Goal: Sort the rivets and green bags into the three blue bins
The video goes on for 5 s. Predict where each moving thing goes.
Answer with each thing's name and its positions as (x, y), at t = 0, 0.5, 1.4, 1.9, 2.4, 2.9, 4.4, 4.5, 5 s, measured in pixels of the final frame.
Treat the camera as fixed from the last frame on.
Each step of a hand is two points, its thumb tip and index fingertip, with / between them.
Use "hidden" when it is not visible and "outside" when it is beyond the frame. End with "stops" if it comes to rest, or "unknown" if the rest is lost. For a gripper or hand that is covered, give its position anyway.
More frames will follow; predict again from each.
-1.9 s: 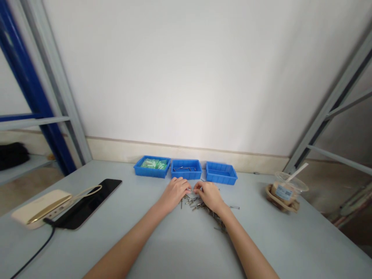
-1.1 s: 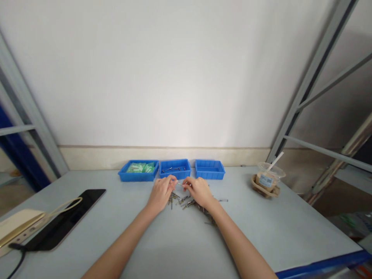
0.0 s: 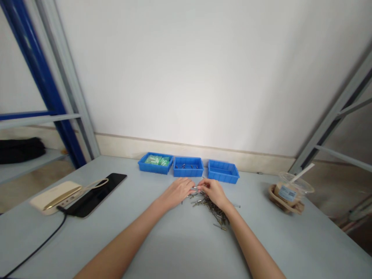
silver rivet: hidden hidden hidden (195, 198) (196, 196) (197, 190) hidden hidden hidden
left hand: (195, 190)/(192, 190) (194, 187)/(192, 191) (191, 180)/(186, 189) (194, 197)/(192, 197) (196, 196)/(193, 197) (196, 191)/(194, 191) (192, 182)/(189, 186) (195, 188)/(193, 186) (193, 186)/(191, 188)
right hand: (198, 186)/(197, 190) (199, 184)/(198, 188) (197, 198)/(196, 196) (198, 197)/(198, 197) (199, 195)/(199, 197) (201, 190)/(199, 192) (191, 197)/(191, 198) (194, 191)/(193, 192) (196, 187)/(195, 187)

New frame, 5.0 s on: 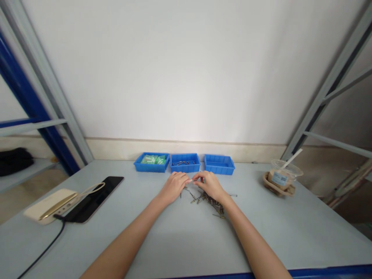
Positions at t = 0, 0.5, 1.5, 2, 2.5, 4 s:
silver rivet: hidden hidden hidden (199, 196) (195, 186) hidden
left hand: (190, 181)/(189, 183) (188, 177)/(186, 183) (193, 187)/(194, 183) (193, 189)/(195, 182) (196, 190)/(195, 189) (187, 176)/(188, 176)
right hand: (193, 182)/(193, 181) (192, 179)/(192, 181) (197, 188)/(197, 189) (200, 194)/(199, 193) (197, 186)/(196, 187) (202, 188)/(202, 187)

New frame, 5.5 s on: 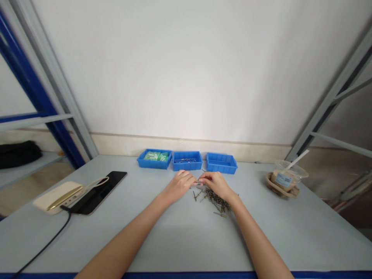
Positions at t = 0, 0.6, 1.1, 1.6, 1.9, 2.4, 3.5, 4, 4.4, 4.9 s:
silver rivet: hidden hidden hidden hidden (204, 186) (197, 181) hidden hidden hidden hidden
left hand: (197, 183)/(194, 184) (196, 181)/(194, 184) (196, 180)/(192, 185) (173, 162)/(178, 171) (192, 175)/(191, 183) (196, 181)/(193, 183) (184, 168)/(185, 169) (195, 182)/(194, 180) (196, 184)/(194, 184) (194, 180)/(192, 182)
right hand: (201, 180)/(198, 183) (200, 180)/(199, 182) (199, 181)/(197, 182) (198, 169)/(198, 169) (207, 185)/(206, 185) (200, 180)/(199, 183) (205, 172)/(202, 171) (204, 182)/(203, 183) (201, 178)/(199, 180) (199, 180)/(198, 186)

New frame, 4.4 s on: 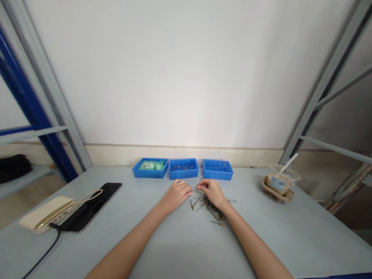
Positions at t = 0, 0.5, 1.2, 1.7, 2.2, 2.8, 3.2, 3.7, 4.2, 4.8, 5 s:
silver rivet: (196, 188) (192, 189) (188, 171) hidden hidden hidden hidden hidden hidden hidden hidden
silver rivet: hidden hidden hidden hidden (196, 186) (191, 187) (191, 188) (187, 180) hidden hidden hidden
left hand: (192, 192)/(191, 192) (190, 189)/(189, 191) (180, 178)/(179, 171) (179, 177)/(179, 173) (188, 188)/(189, 186) (191, 187)/(188, 190) (190, 187)/(190, 188) (177, 175)/(178, 172) (174, 174)/(175, 174) (191, 189)/(189, 190) (188, 185)/(187, 189)
right hand: (198, 186)/(196, 188) (195, 188)/(195, 194) (190, 170)/(189, 177) (203, 184)/(204, 184) (200, 184)/(198, 185) (193, 186)/(193, 187) (195, 186)/(192, 191) (190, 178)/(187, 181) (183, 192)/(185, 190) (193, 186)/(191, 188) (191, 184)/(189, 185)

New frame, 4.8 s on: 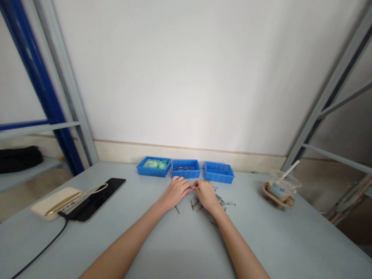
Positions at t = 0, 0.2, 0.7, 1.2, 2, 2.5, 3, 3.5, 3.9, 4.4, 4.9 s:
silver rivet: (192, 188) (191, 184) (190, 185) (187, 165) hidden hidden hidden hidden hidden hidden hidden
rivet with brass-colored tip: (177, 209) (175, 211) (174, 226) (174, 226) (188, 191) (195, 190) (195, 188) (189, 167) hidden hidden hidden
silver rivet: hidden hidden hidden hidden hidden hidden hidden (194, 205) (192, 205) (193, 193) (193, 188)
left hand: (192, 189)/(191, 190) (190, 185)/(188, 188) (189, 184)/(188, 186) (173, 171)/(174, 170) (191, 188)/(190, 187) (193, 191)/(192, 195) (194, 190)/(193, 194) (180, 174)/(182, 178) (184, 179)/(184, 182) (192, 191)/(193, 190) (193, 188)/(190, 193)
right hand: (195, 187)/(193, 189) (193, 184)/(190, 185) (194, 185)/(191, 185) (188, 167)/(188, 162) (192, 194)/(192, 191) (196, 191)/(197, 190) (198, 188)/(196, 191) (193, 167)/(191, 171) (191, 202)/(197, 200) (196, 194)/(193, 196) (197, 189)/(195, 189)

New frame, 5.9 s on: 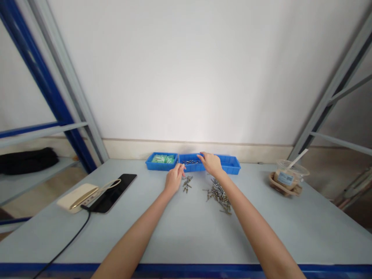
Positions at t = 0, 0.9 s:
left hand: (183, 167)/(186, 171) (203, 185)/(202, 186)
right hand: (199, 158)/(200, 158) (207, 183)/(205, 185)

